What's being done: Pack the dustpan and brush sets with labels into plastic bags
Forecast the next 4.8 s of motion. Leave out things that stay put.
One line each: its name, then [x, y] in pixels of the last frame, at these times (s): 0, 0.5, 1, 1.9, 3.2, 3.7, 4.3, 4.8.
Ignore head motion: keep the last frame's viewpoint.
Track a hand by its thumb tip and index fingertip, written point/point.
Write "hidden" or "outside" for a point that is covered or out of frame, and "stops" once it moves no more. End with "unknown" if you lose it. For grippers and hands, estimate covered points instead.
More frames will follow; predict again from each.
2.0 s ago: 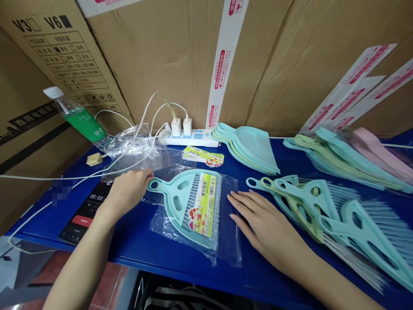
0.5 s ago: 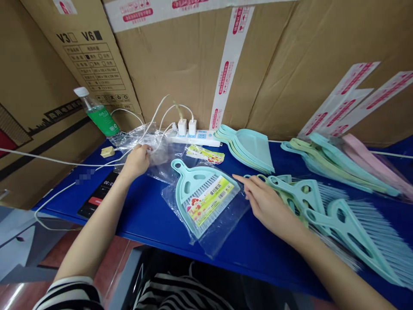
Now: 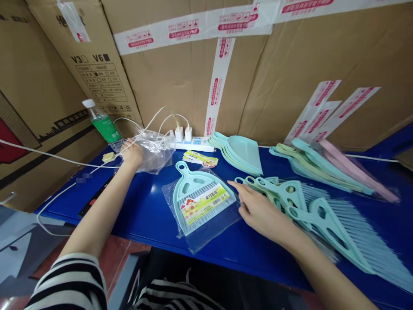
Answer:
mint dustpan and brush set with label in clear bag: [201, 201] [201, 201] [203, 199] [203, 192] stops
left hand: [146, 154]/[137, 144] [157, 157]/[148, 146] [185, 261]/[208, 236] [183, 217]/[183, 215] [173, 205]/[179, 213] [174, 209]/[172, 218] [180, 210]/[193, 200] [180, 205]/[190, 194]
right hand: [243, 201]/[226, 182] [238, 196]/[223, 181] [242, 205]/[231, 203] [228, 214]/[224, 214] [237, 215]/[224, 222] [233, 220]/[228, 223] [221, 222]/[219, 215] [220, 228]/[222, 177]

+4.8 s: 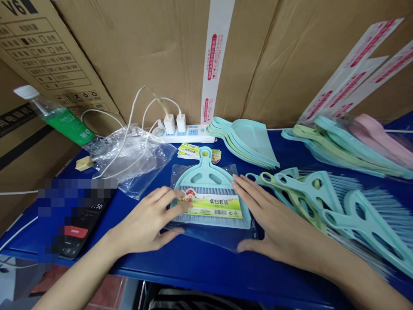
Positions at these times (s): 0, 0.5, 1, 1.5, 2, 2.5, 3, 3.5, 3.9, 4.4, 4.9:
left hand: [181, 225]/[192, 209] [180, 227]/[190, 202] [182, 231]/[190, 206] [183, 227]/[186, 216] [191, 229]/[184, 228] [187, 218]/[182, 229] [187, 212]/[181, 222] [177, 206]/[179, 216] [177, 206]/[195, 207] [180, 208]/[201, 206] [184, 207]/[206, 203]
right hand: [235, 245]/[232, 181] [235, 246]/[226, 179] [236, 248]/[226, 182] [237, 230]/[231, 224] [236, 221]/[235, 231] [235, 214]/[235, 225] [238, 207]/[228, 209] [240, 206]/[229, 210] [240, 204]/[230, 209] [242, 201]/[232, 208] [216, 216]/[208, 205]

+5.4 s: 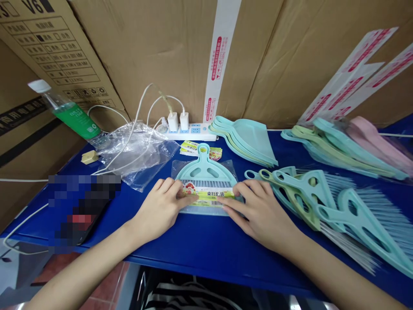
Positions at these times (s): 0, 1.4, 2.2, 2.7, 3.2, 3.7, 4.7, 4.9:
left hand: [179, 198]/[196, 196] [187, 202]/[196, 198] [177, 202]/[193, 197] [169, 200]/[186, 198] [176, 196]/[177, 198] [193, 209]/[198, 199] [181, 199]/[189, 197] [176, 195]/[182, 197]
right hand: [225, 202]/[217, 199] [221, 206]/[214, 201] [228, 202]/[220, 202] [235, 199]/[233, 205] [238, 197]/[240, 206] [222, 205]/[217, 201] [233, 199]/[228, 202] [236, 197]/[233, 202]

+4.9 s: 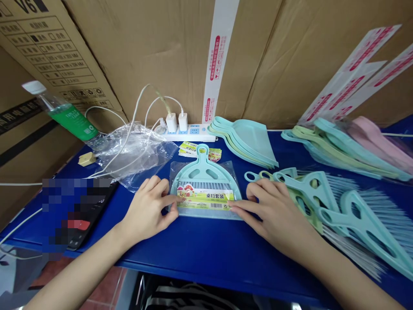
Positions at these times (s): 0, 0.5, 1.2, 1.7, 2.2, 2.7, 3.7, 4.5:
left hand: [174, 199]/[180, 200] [174, 197]/[172, 203] [192, 211]/[203, 200] [179, 203]/[193, 198] [171, 198]/[187, 199] [166, 195]/[177, 200] [188, 206]/[201, 199] [190, 206]/[203, 201]
right hand: [235, 201]/[233, 205] [237, 201]/[239, 209] [213, 212]/[206, 201] [225, 206]/[218, 204] [233, 202]/[228, 206] [236, 200]/[235, 207] [237, 198]/[228, 208] [215, 207]/[208, 204]

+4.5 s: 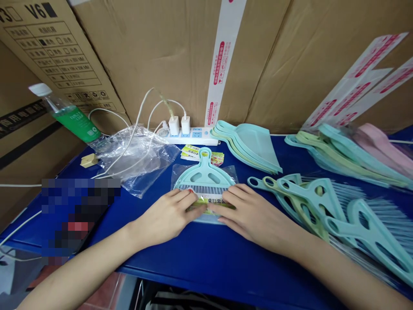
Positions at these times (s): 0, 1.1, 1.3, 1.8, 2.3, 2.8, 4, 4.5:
left hand: [192, 211]/[205, 206] [170, 194]/[173, 207] [175, 194]/[178, 203] [189, 208]/[205, 204] [177, 201]/[196, 205] [166, 196]/[186, 206] [189, 210]/[204, 204] [188, 208]/[201, 205]
right hand: [218, 213]/[210, 209] [233, 206]/[244, 218] [229, 207]/[237, 214] [216, 216]/[210, 208] [221, 212]/[218, 211] [232, 210]/[231, 217] [214, 220]/[207, 210] [216, 215]/[211, 209]

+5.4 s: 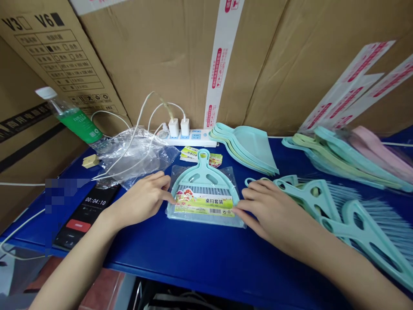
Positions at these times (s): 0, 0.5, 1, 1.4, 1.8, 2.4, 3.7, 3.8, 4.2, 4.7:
left hand: [165, 191]/[178, 204] [184, 210]/[201, 203] [184, 206]/[195, 205] [172, 200]/[188, 206] [167, 195]/[177, 207] [184, 206]/[196, 202] [163, 192]/[182, 204] [162, 191]/[179, 204] [174, 195]/[174, 203] [185, 208]/[202, 204]
right hand: [235, 202]/[240, 215] [215, 213]/[209, 206] [216, 213]/[211, 209] [224, 211]/[225, 216] [233, 206]/[235, 217] [214, 217]/[213, 209] [236, 208]/[236, 217] [236, 206]/[236, 217] [228, 205]/[236, 215] [212, 226]/[208, 209]

